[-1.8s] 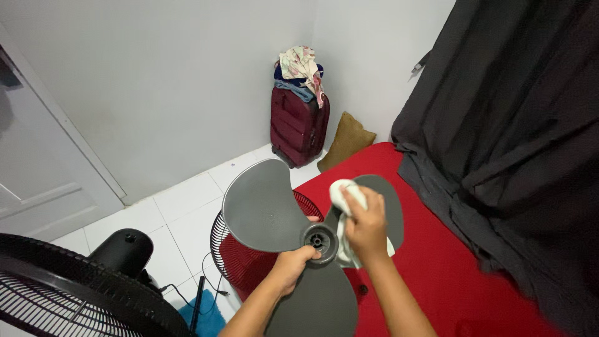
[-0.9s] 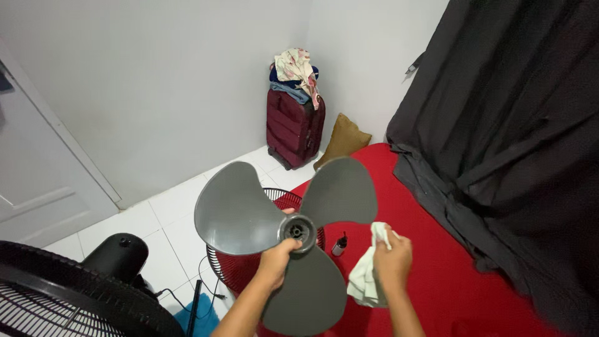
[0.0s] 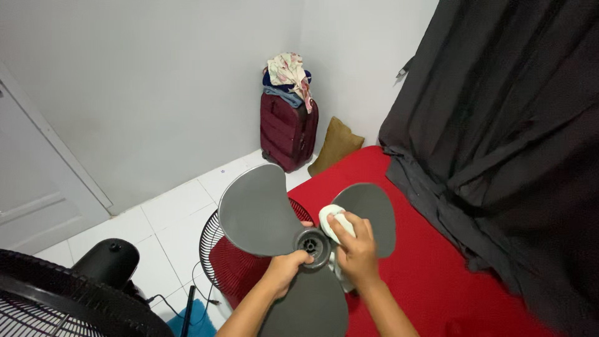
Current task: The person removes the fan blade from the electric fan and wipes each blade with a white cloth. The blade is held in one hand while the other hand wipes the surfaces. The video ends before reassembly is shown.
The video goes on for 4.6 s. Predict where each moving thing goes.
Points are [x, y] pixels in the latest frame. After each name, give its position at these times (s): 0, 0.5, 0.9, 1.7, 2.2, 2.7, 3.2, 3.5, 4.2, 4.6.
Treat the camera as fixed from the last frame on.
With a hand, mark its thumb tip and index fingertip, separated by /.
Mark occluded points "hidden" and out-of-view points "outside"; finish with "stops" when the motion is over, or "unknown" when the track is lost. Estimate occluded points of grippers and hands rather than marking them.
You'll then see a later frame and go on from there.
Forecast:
gray three-blade fan propeller: [311, 248] [314, 249] [315, 251] [302, 247] [312, 261] [325, 258] [322, 253] [326, 254] [319, 247] [331, 255]
white cloth: [336, 232] [344, 229] [363, 226] [355, 253] [372, 243] [365, 236] [343, 234] [374, 237] [376, 255] [361, 244]
left hand: [310, 257]/[311, 228] [311, 260]/[313, 232] [312, 263]/[314, 231] [303, 257]/[300, 227] [310, 271]/[311, 239] [322, 269]/[324, 238] [320, 262]/[321, 233] [323, 264]/[325, 234] [318, 257]/[318, 225] [327, 266]/[332, 236]
right hand: [345, 240]/[331, 215] [352, 234]/[344, 209] [373, 208]/[378, 185] [363, 245]/[359, 220] [385, 228]/[380, 206] [380, 226]/[374, 200] [354, 241]/[343, 217] [384, 217]/[391, 197] [386, 244]/[388, 220] [376, 246]/[368, 219]

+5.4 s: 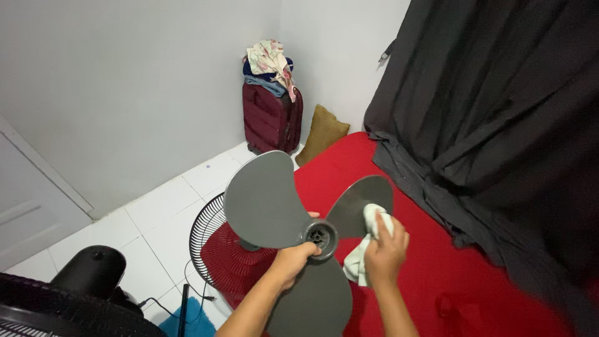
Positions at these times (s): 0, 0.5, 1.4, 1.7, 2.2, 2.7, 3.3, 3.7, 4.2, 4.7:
gray three-blade fan propeller: [319, 240] [312, 237] [318, 253] [319, 250] [308, 248] [306, 230] [286, 222] [307, 235] [308, 241] [311, 250]
white cloth: [366, 243] [348, 247] [371, 238] [342, 242] [398, 242] [388, 296] [352, 319] [373, 212] [343, 221] [331, 231]
left hand: [317, 250]/[318, 218] [311, 246]/[310, 217] [314, 262]/[320, 233] [315, 258]/[320, 230] [302, 256]/[311, 225] [296, 219]/[272, 192] [288, 225]/[291, 222] [308, 244]/[299, 214] [308, 252]/[304, 223] [308, 260]/[308, 226]
right hand: [377, 241]/[375, 212] [359, 254]/[347, 230] [386, 226]/[379, 201] [351, 240]/[333, 221] [407, 216]/[409, 205] [376, 252]/[374, 245] [357, 266]/[344, 261] [375, 198]/[382, 179] [351, 222]/[339, 201] [341, 236]/[325, 220]

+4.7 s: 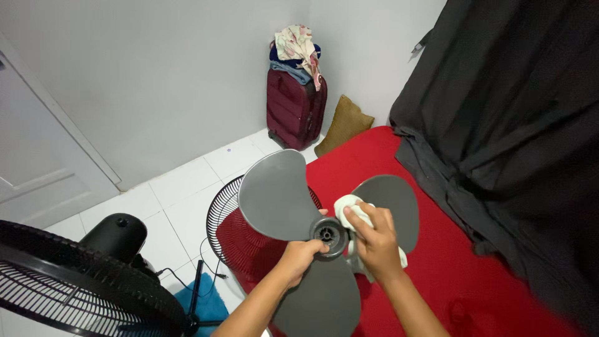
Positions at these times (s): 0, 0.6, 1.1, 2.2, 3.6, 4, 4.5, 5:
gray three-blade fan propeller: [328, 237] [322, 230] [321, 228] [333, 238] [333, 223] [325, 225] [333, 230] [330, 227]
white cloth: [350, 221] [344, 220] [378, 234] [378, 220] [390, 223] [405, 231] [372, 209] [362, 232]
left hand: [324, 247]/[326, 214] [322, 239]/[321, 209] [320, 239]/[317, 208] [329, 249]/[331, 216] [330, 237]/[326, 203] [322, 234]/[320, 202] [331, 241]/[330, 210] [328, 238]/[326, 207]
right hand: [360, 227]/[344, 209] [354, 229]/[341, 208] [387, 226]/[385, 202] [393, 208]/[391, 182] [405, 206]/[418, 189] [420, 214]/[432, 198] [375, 228]/[370, 201] [369, 245]/[359, 224]

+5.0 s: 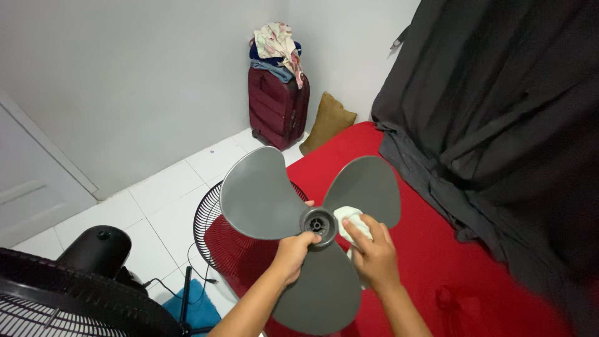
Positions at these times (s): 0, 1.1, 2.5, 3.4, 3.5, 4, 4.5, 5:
gray three-blade fan propeller: [318, 227] [323, 233] [325, 232] [327, 242] [325, 242] [310, 226] [318, 190] [298, 209]
white cloth: [350, 229] [348, 226] [357, 240] [379, 229] [383, 232] [401, 280] [362, 283] [385, 238]
left hand: [316, 238]/[313, 207] [321, 244]/[323, 214] [324, 241]/[323, 211] [323, 252]/[328, 218] [319, 255]/[325, 221] [307, 223]/[306, 216] [315, 219]/[315, 215] [299, 217]/[289, 195]
right hand: [357, 242]/[346, 222] [355, 232]/[342, 211] [366, 243]/[352, 225] [392, 219]/[389, 195] [398, 222]/[398, 198] [389, 240]/[384, 235] [372, 243]/[366, 239] [393, 221]/[394, 211]

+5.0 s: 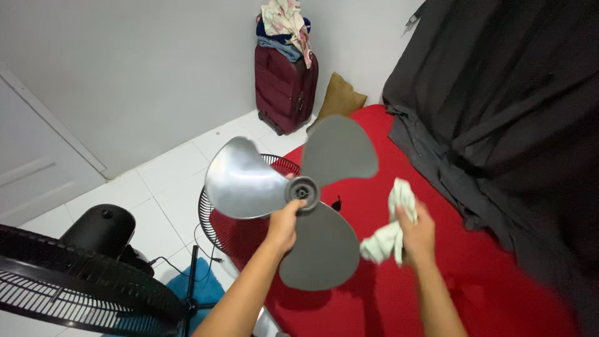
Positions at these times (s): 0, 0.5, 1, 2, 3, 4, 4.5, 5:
gray three-blade fan propeller: [302, 194] [322, 205] [328, 210] [328, 210] [317, 210] [322, 221] [325, 222] [329, 214]
white cloth: [390, 226] [348, 185] [360, 184] [388, 198] [351, 214] [370, 202] [374, 205] [338, 217]
left hand: [303, 202]/[294, 180] [319, 215]/[316, 186] [326, 219]/[324, 189] [326, 221]/[325, 189] [316, 218]/[312, 187] [317, 231]/[320, 200] [324, 219]/[322, 203] [313, 202]/[321, 192]
right hand: [399, 208]/[400, 198] [358, 198]/[346, 172] [368, 190]/[362, 161] [397, 192]/[403, 164] [361, 222]/[350, 200] [377, 197]/[375, 169] [383, 196]/[377, 169] [341, 229]/[338, 216]

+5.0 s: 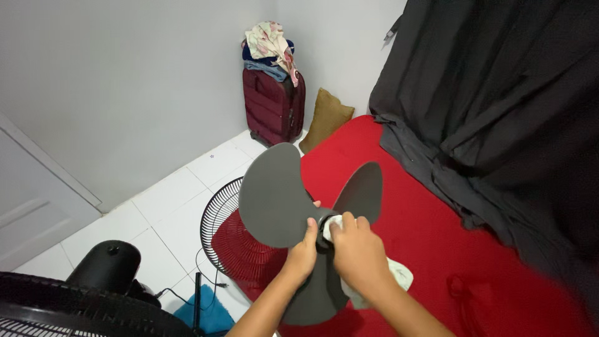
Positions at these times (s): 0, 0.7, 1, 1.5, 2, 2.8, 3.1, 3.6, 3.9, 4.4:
gray three-blade fan propeller: [328, 228] [325, 218] [336, 222] [333, 230] [344, 274] [352, 256] [346, 256] [343, 255] [331, 250] [325, 251]
white cloth: [337, 230] [338, 260] [343, 230] [344, 270] [368, 207] [357, 180] [315, 192] [367, 174] [315, 204] [392, 175]
left hand: [310, 218]/[318, 207] [313, 215]/[320, 205] [322, 209]/[331, 204] [324, 216]/[332, 212] [346, 270]/[344, 254] [351, 248]/[355, 219] [348, 249]/[348, 224] [337, 247]/[338, 232] [328, 242]/[329, 223] [319, 247]/[319, 236]
right hand: [341, 243]/[336, 229] [337, 226]/[329, 223] [352, 245]/[337, 230] [346, 246]/[336, 232] [373, 188]/[377, 171] [357, 177]/[361, 150] [324, 201]/[302, 184] [373, 171]/[371, 143] [333, 212]/[314, 198] [396, 171]/[392, 146]

